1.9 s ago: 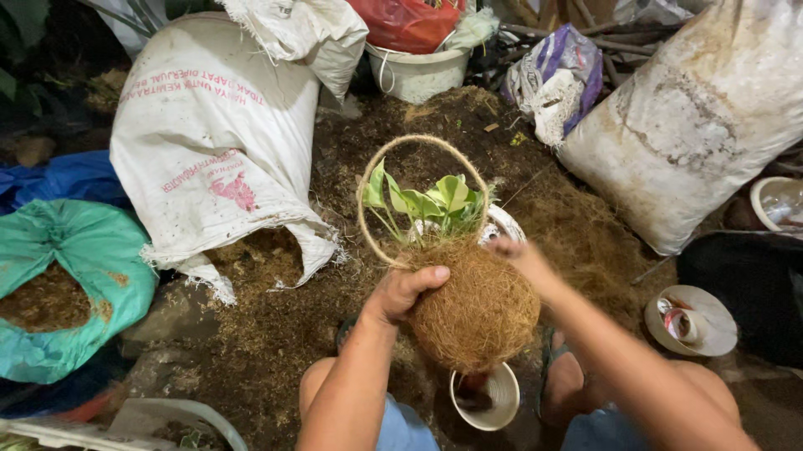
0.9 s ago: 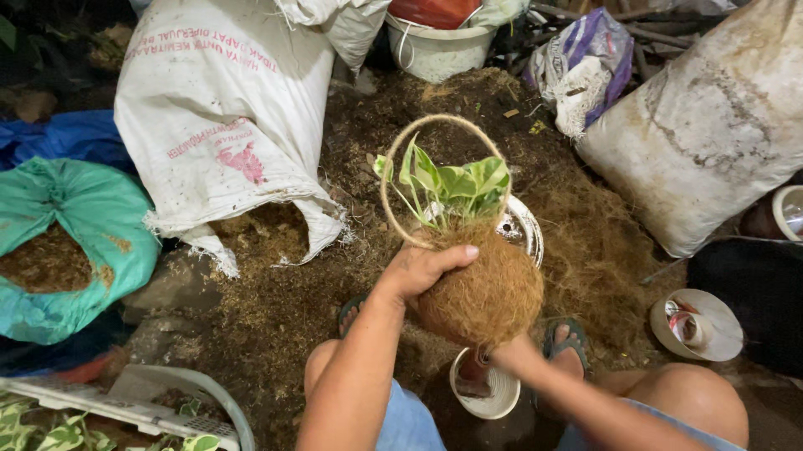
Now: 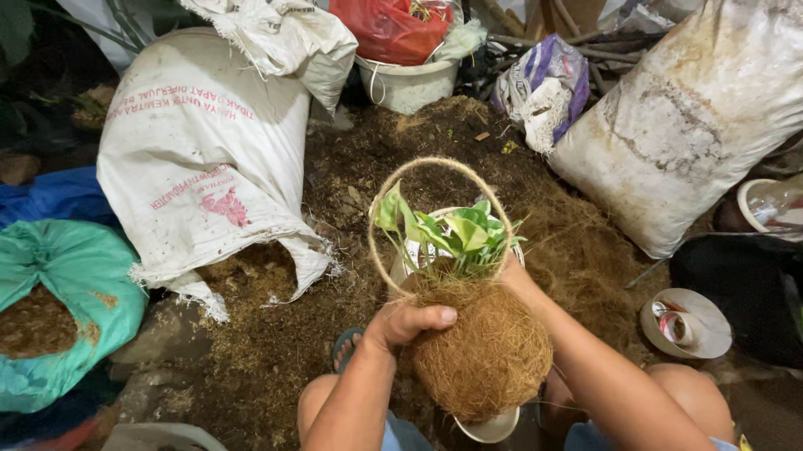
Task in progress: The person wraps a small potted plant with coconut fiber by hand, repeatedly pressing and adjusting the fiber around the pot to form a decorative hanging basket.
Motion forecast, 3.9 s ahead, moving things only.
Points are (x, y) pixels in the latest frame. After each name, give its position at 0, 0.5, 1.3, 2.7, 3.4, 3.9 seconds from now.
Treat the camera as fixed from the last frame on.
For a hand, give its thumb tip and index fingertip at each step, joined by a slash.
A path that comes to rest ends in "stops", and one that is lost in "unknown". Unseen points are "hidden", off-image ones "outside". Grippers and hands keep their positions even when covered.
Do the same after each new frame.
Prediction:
coconut fiber plant ball with rope handle: (479, 341) (447, 302) (452, 310) (488, 333) (473, 307) (456, 287)
left hand: (447, 316)/(463, 263) (417, 282)/(431, 241) (423, 284)/(439, 247) (463, 314)/(468, 268) (467, 284)/(455, 252) (456, 265)/(446, 245)
right hand: (469, 261)/(463, 245) (490, 413)/(483, 404) (484, 422)/(475, 413) (505, 269)/(497, 264) (506, 257)/(497, 244) (489, 396)/(478, 382)

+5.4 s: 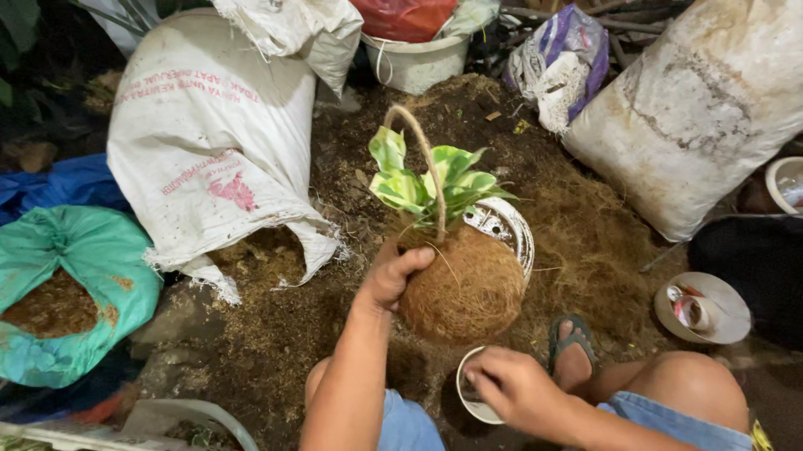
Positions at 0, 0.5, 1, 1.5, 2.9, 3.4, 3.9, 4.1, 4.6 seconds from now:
coconut fiber plant ball with rope handle: (462, 281) (481, 306) (470, 306) (482, 327) (508, 280) (506, 288) (506, 293) (492, 302) (490, 301)
left hand: (428, 259)/(435, 218) (449, 277)/(466, 234) (453, 283)/(456, 238) (446, 296)/(465, 243) (449, 247)/(460, 224) (463, 248)/(470, 227) (452, 260)/(461, 227) (448, 245)/(464, 243) (458, 242)/(465, 239)
right hand: (479, 383)/(473, 371) (487, 276)/(478, 262) (512, 284)/(505, 276) (498, 255)/(485, 244) (551, 226)/(526, 214) (549, 252)/(528, 243) (541, 282)/(521, 263) (546, 282)/(520, 269) (525, 286)/(506, 275)

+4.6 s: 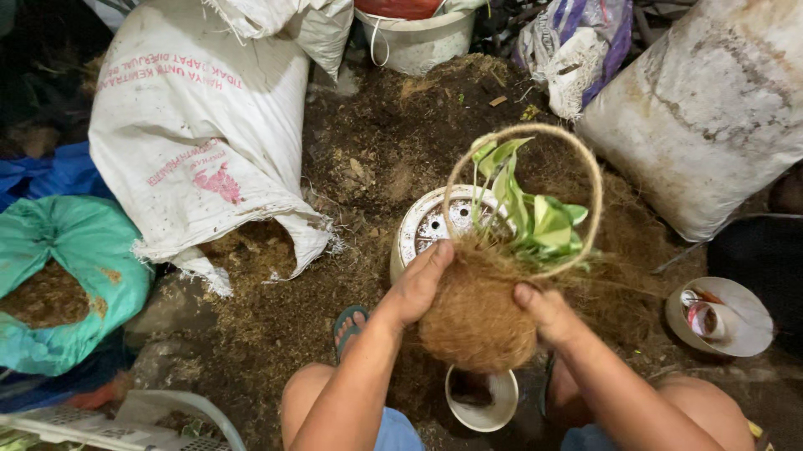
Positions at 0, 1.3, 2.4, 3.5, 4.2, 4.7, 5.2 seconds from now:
coconut fiber plant ball with rope handle: (481, 304) (490, 300) (489, 290) (481, 275) (488, 306) (498, 283) (493, 302)
left hand: (442, 244)/(456, 236) (450, 245)/(458, 232) (419, 237)/(485, 242) (458, 257)/(452, 238) (474, 269)/(472, 255) (484, 290)/(461, 236) (475, 267)/(464, 246)
right hand: (518, 290)/(503, 272) (508, 299)/(504, 255) (569, 264)/(548, 243) (559, 249)/(514, 231) (521, 263)/(497, 255) (528, 257)/(506, 249) (521, 270)/(498, 263)

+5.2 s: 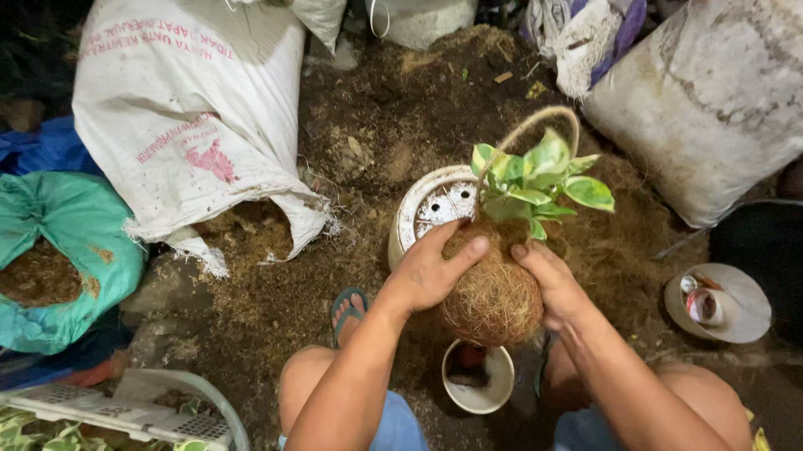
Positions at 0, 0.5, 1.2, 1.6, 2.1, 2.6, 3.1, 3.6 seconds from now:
coconut fiber plant ball with rope handle: (493, 278) (489, 230) (486, 246) (491, 254) (490, 250) (484, 255) (495, 250) (496, 261)
left hand: (475, 242)/(465, 221) (411, 228)/(447, 201) (408, 216)/(438, 194) (418, 206)/(471, 208) (426, 208)/(435, 193) (456, 226)/(438, 200) (486, 248)/(458, 203) (494, 269)/(466, 217)
right hand: (523, 246)/(499, 239) (547, 232)/(542, 197) (527, 248)/(532, 231) (538, 269)/(563, 213) (506, 249)/(523, 195) (489, 277)/(513, 211) (483, 263)/(512, 221) (546, 229)/(519, 210)

